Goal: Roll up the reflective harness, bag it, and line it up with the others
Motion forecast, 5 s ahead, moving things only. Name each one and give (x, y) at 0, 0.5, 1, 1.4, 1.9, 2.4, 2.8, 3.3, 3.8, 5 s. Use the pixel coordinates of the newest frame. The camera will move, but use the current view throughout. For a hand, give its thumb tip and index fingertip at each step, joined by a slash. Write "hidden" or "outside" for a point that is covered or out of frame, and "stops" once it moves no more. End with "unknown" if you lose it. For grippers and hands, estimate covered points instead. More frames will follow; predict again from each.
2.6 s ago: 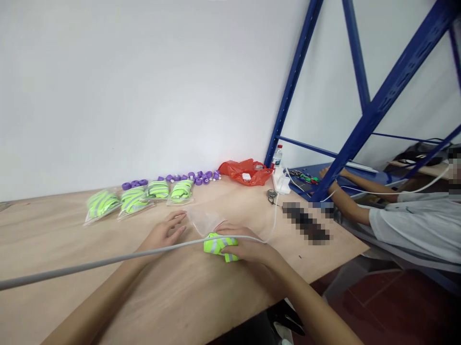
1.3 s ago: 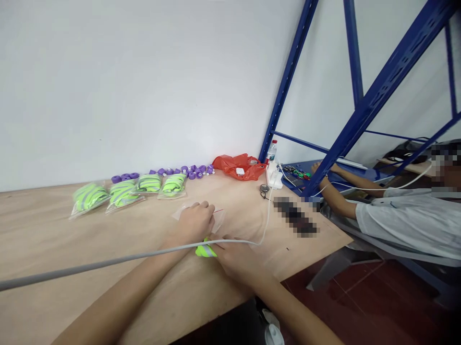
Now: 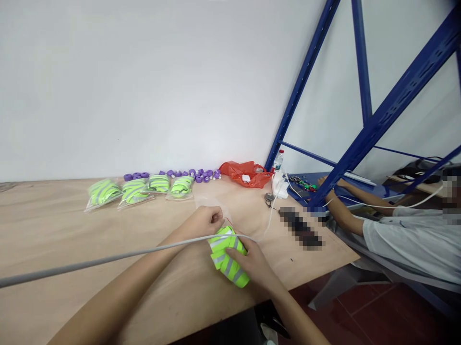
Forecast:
rolled neon reflective harness: (229, 256) (236, 249) (242, 238) (241, 238) (242, 237) (240, 238) (240, 238) (240, 239) (246, 233) (242, 236)
clear zip bag: (213, 213) (206, 206) (231, 198) (238, 198) (235, 199) (231, 202) (233, 201) (229, 202) (239, 198) (233, 197)
left hand: (223, 221)/(219, 225) (225, 233)/(221, 238) (221, 217)/(212, 224) (226, 217)/(221, 224) (219, 219)/(217, 227) (222, 218)/(225, 216) (224, 220)/(229, 218) (224, 223)/(220, 230) (228, 229)/(229, 231) (227, 227)/(227, 233)
right hand: (227, 247)/(223, 232) (235, 239)/(233, 220) (246, 227)/(245, 222) (242, 232)/(245, 220) (249, 226)/(249, 223) (243, 228)/(244, 223) (243, 229)/(244, 223) (243, 228)/(245, 225) (254, 224)/(253, 223) (249, 226)/(249, 225)

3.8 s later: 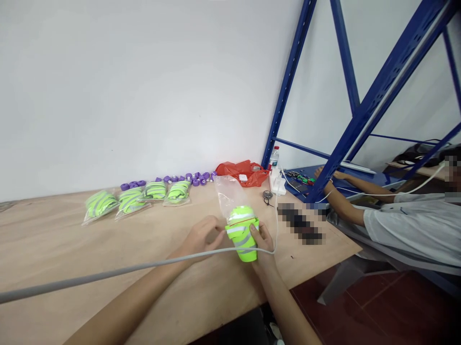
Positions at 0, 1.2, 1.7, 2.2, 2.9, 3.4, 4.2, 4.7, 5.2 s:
rolled neon reflective harness: (243, 234) (239, 237) (238, 237) (240, 236) (236, 236) (240, 235) (229, 226) (226, 220) (229, 219)
clear zip bag: (233, 199) (228, 199) (227, 201) (229, 203) (226, 205) (230, 208) (222, 200) (221, 203) (224, 212)
left hand: (224, 231)/(224, 233) (223, 229)/(223, 235) (217, 234)/(217, 243) (227, 239)/(231, 227) (223, 227)/(216, 234) (231, 248)/(230, 250) (233, 227)/(231, 223) unknown
right hand: (249, 224)/(250, 223) (244, 227)/(246, 225) (243, 227)/(245, 228) (247, 226)/(248, 228) (243, 227)/(248, 222) (248, 227)/(255, 231) (239, 225)/(247, 221) (236, 232)/(240, 230) (241, 234)/(240, 241)

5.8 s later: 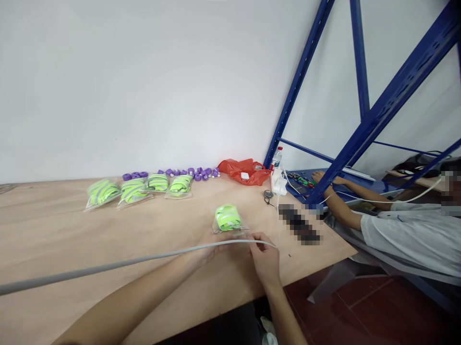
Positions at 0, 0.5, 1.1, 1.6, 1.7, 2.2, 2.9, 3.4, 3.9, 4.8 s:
rolled neon reflective harness: (228, 218) (228, 219) (228, 212) (228, 206) (228, 205) (223, 193) stops
clear zip bag: (228, 220) (228, 221) (228, 214) (228, 207) (228, 206) (224, 195) stops
left hand: (236, 233)/(237, 230) (226, 227)/(219, 230) (227, 244)/(239, 230) (229, 233)/(238, 219) (229, 232)/(237, 219) (226, 212)/(231, 204) (226, 214)/(231, 210) (225, 212)/(230, 209) (225, 211)/(225, 214) (226, 210)/(226, 212)
right hand: (246, 234)/(245, 240) (241, 235)/(239, 238) (288, 268)/(292, 281) (280, 215)/(280, 208) (284, 216)/(283, 213) (316, 225)/(313, 222) (315, 227)/(310, 227) (316, 227)/(310, 229) (313, 228)/(308, 229) (310, 230)/(304, 230)

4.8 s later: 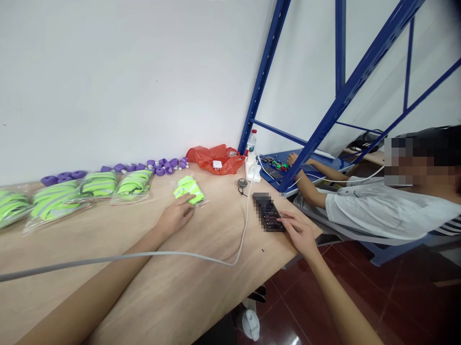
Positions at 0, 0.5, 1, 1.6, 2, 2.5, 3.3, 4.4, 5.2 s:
rolled neon reflective harness: (189, 190) (188, 183) (185, 180) (184, 183) (184, 183) (181, 181) (177, 187) (177, 181) (178, 181)
clear zip bag: (189, 192) (189, 185) (186, 182) (185, 185) (185, 185) (182, 183) (178, 189) (178, 182) (179, 183)
left hand: (193, 209)/(195, 211) (193, 200)/(196, 203) (190, 204)/(195, 196) (158, 237)/(167, 219) (149, 229)/(159, 216) (163, 216)/(168, 207) (160, 215)/(163, 193) (150, 209)/(157, 197) (144, 213)/(143, 203)
right hand: (283, 220)/(277, 219) (282, 223)/(275, 222) (291, 224)/(285, 228) (177, 287)/(166, 264) (195, 207)/(192, 198) (197, 196)/(186, 186) (192, 197)/(190, 200) (181, 199)/(181, 190) (187, 200)/(183, 197)

